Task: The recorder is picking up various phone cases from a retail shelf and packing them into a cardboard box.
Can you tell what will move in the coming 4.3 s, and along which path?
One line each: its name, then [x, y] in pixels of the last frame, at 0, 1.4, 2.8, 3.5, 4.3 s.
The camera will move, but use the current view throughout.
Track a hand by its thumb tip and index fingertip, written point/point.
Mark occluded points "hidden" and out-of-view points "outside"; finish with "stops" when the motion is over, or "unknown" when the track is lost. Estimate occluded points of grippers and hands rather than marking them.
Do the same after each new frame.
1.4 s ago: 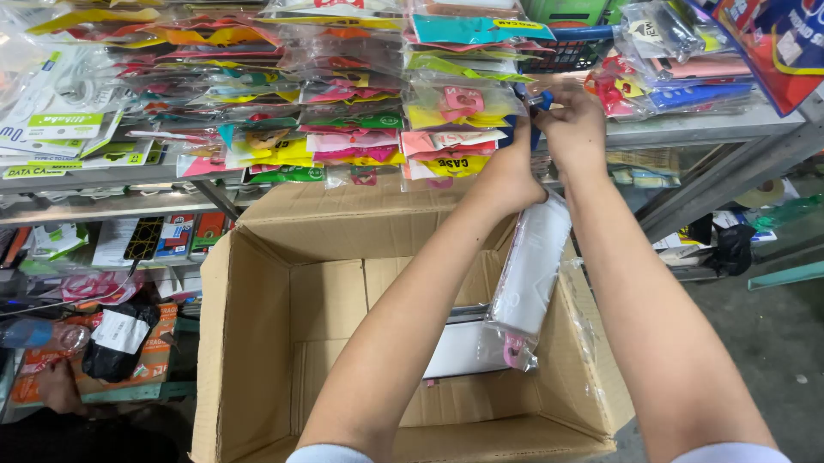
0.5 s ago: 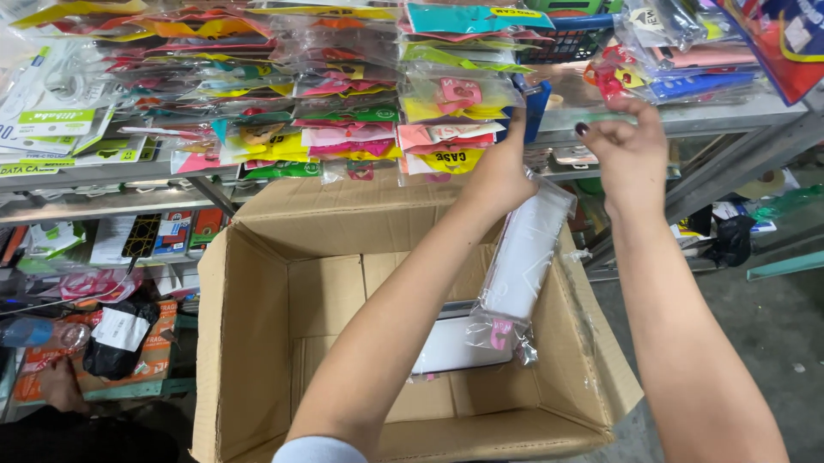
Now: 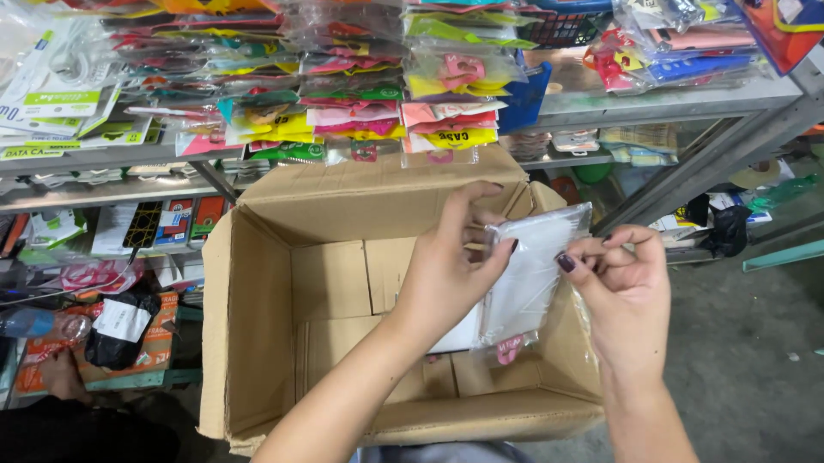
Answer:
clear phone case in bag with pink tab: [528, 277] [468, 304] outside outside outside
left hand: [511, 247]/[494, 189] [440, 283]/[404, 263] outside outside [443, 317]/[453, 296]
right hand: [569, 261]/[609, 241] [498, 288]/[541, 260] outside outside [494, 327]/[493, 299]

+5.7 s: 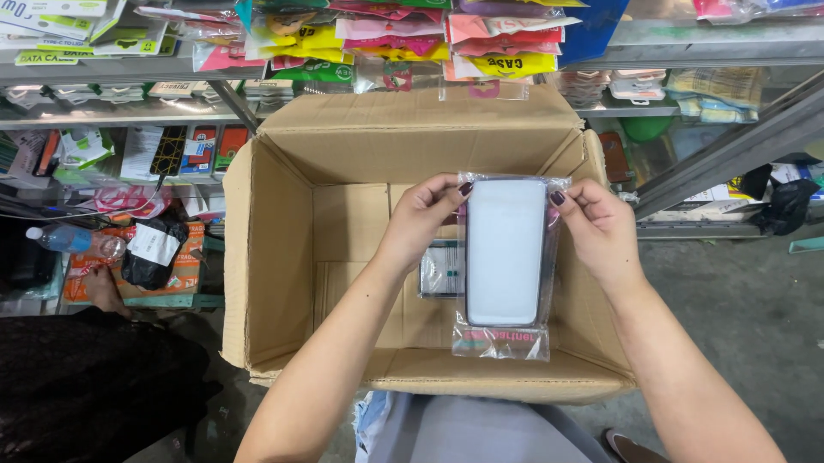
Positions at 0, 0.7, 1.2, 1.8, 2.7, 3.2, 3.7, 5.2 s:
dark-edged phone case in bag with pink label: [505, 255] [530, 177] outside outside hidden hidden hidden hidden
black-edged phone case in bag with teal tab: [443, 269] [443, 269] [443, 269] [443, 269] [443, 269] [494, 289] [493, 234] [484, 271]
left hand: [464, 194]/[474, 184] [482, 226]/[477, 179] outside outside [474, 212]/[474, 183] [446, 285]/[463, 268] [457, 273]/[444, 249] [466, 337]/[466, 311]
right hand: [558, 199]/[557, 203] [536, 223]/[534, 203] outside outside [511, 203]/[511, 185] [528, 288]/[512, 250] [510, 299]/[519, 281] [667, 333]/[673, 332]

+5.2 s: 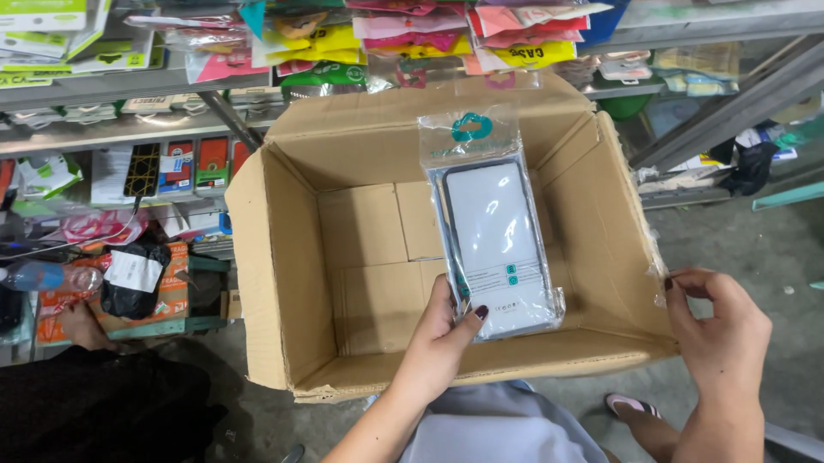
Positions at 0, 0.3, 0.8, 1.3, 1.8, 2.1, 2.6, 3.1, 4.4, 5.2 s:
black-edged phone case in bag with teal tab: [496, 242] [498, 245] [450, 256] [498, 305] [496, 286] [494, 282] [495, 285] [503, 262] [599, 103] [590, 135]
left hand: [483, 311]/[480, 286] [482, 317]/[481, 287] [434, 309]/[439, 300] [456, 311]/[400, 234] [445, 263]/[441, 256] [440, 262]/[430, 241] [447, 273]/[437, 246] [473, 300]/[473, 278] [508, 162]/[522, 114] [574, 86]/outside
right hand: [674, 285]/[680, 284] [648, 306]/[668, 268] [533, 333]/[537, 296] [558, 267]/[557, 258] [588, 259]/[580, 232] [589, 249]/[604, 245] [569, 259]/[569, 250] [573, 298]/[579, 287] outside outside

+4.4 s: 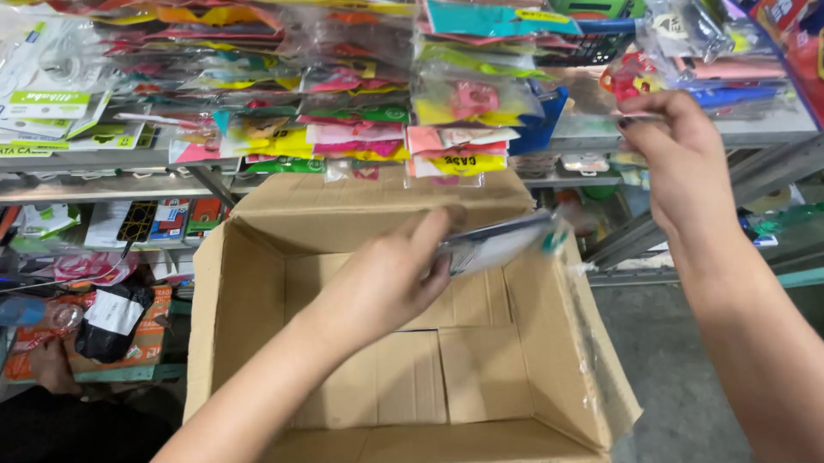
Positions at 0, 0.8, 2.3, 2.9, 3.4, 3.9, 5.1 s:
black-edged phone case in bag with teal tab: [498, 242] [508, 259] [498, 261] [494, 263] [537, 224] [474, 384] [425, 391]
left hand: [441, 265]/[454, 225] [525, 187]/[519, 97] [517, 175]/[523, 101] [526, 179]/[527, 103] [514, 224]/[531, 203] [463, 364]/[455, 323] [386, 371]/[394, 345]
right hand: [634, 123]/[640, 102] [542, 93]/[538, 86] [546, 115]/[543, 117] [547, 121]/[553, 122] [589, 158]/[590, 150] [495, 372]/[523, 310] [443, 399]/[446, 384]

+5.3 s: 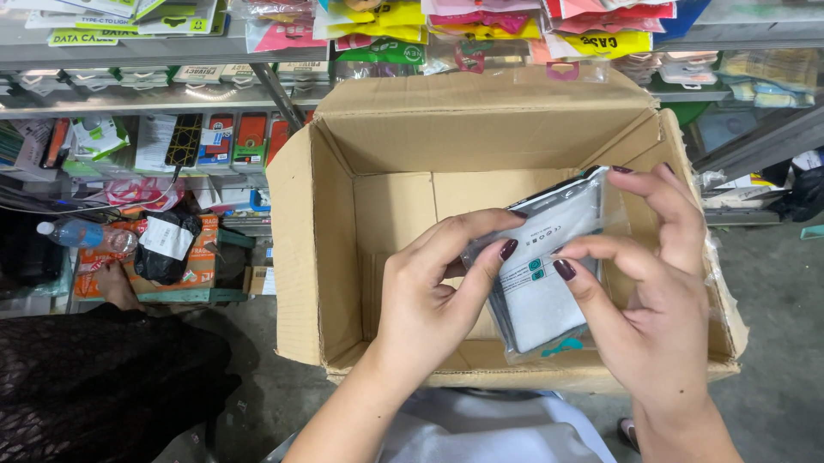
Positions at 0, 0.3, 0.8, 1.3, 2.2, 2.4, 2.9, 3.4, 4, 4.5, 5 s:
black-edged phone case in bag with teal tab: [545, 264] [545, 261] [547, 262] [551, 260] [548, 229] [514, 226] [535, 225] outside outside outside outside
left hand: [502, 247]/[512, 220] [500, 241]/[510, 214] [506, 242]/[518, 214] [514, 250]/[522, 222] [494, 222]/[495, 192] [425, 207]/[398, 153] [433, 219]/[437, 178] unknown
right hand: [558, 270]/[569, 252] [613, 275]/[627, 262] [558, 269]/[568, 257] [552, 255]/[568, 249] [570, 256]/[667, 175] [578, 275]/[604, 224] [624, 262]/[612, 223] outside outside [819, 116]/outside outside

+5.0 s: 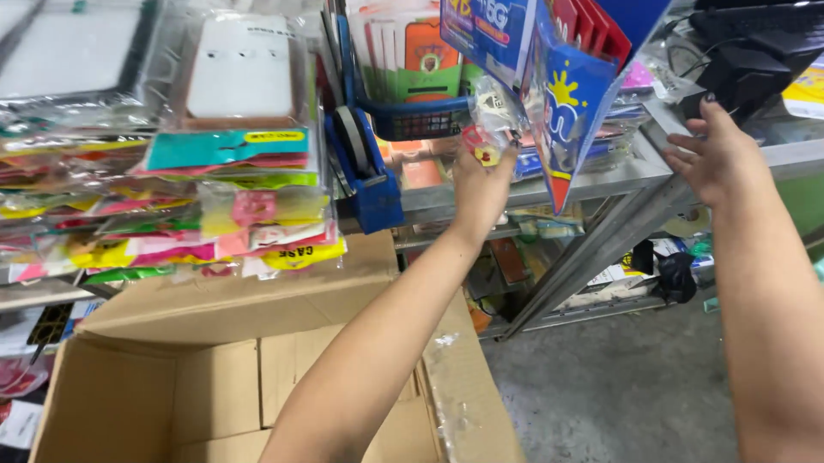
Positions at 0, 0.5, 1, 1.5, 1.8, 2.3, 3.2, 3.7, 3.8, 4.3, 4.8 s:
stack of bagged cases with pink Hello Kitty case: [599, 116] [602, 122] [598, 132] [600, 148] [632, 196] [494, 400] [268, 378] [220, 376] stops
left hand: [514, 150]/[472, 137] [525, 94]/[457, 127] [523, 98]/[524, 131] [528, 149]/[490, 165] [550, 214]/[516, 213] outside/[359, 378] [220, 374]/[191, 341] [437, 338]/[439, 290] [478, 300]/[484, 252] [479, 168]/[462, 137] [459, 188]/[469, 154]
right hand: [706, 105]/[689, 124] [668, 76]/[642, 87] [645, 90]/[619, 101] [659, 130]/[626, 142] [703, 192]/[668, 190] [599, 420]/[578, 378] [331, 410]/[356, 386] [538, 316]/[564, 322] [551, 270]/[566, 269] [570, 174]/[588, 127] [577, 192]/[582, 169]

